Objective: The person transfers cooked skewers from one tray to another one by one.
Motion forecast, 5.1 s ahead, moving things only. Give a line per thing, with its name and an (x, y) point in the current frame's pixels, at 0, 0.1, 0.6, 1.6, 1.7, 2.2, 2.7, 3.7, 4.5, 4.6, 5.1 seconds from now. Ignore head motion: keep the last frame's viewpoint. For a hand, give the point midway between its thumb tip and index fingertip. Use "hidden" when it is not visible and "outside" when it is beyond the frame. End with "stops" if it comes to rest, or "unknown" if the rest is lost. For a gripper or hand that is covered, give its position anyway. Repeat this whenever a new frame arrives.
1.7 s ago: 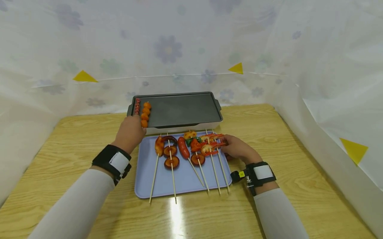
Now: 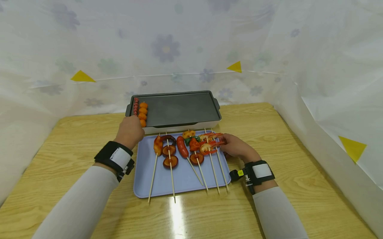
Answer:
orange meatball skewer: (143, 114) (144, 114) (146, 114) (146, 112) (146, 110) (145, 115) (150, 126) (147, 147) (148, 158) (148, 159) (151, 159)
left hand: (140, 131) (140, 131) (140, 130) (143, 131) (143, 130) (146, 140) (150, 151) (143, 173) (145, 182) (146, 182) (150, 184)

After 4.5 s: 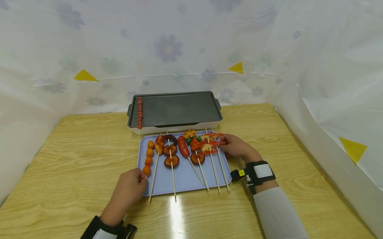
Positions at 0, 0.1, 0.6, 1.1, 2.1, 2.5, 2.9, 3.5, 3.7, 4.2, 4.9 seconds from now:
left hand: (146, 180) (147, 181) (151, 183) (152, 183) (148, 158) (148, 150) (152, 141) (147, 129) (142, 130) (136, 134) (138, 139)

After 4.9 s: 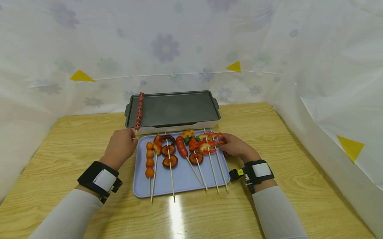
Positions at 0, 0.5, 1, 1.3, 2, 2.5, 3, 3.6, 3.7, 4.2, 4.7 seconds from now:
skewer of small red meat pieces: (139, 112) (140, 110) (139, 110) (140, 107) (141, 105) (140, 116) (143, 135) (141, 141) (141, 142) (141, 148) hidden
left hand: (136, 140) (135, 140) (137, 138) (137, 136) (138, 138) (138, 151) (140, 168) (138, 175) (138, 177) (137, 186) unknown

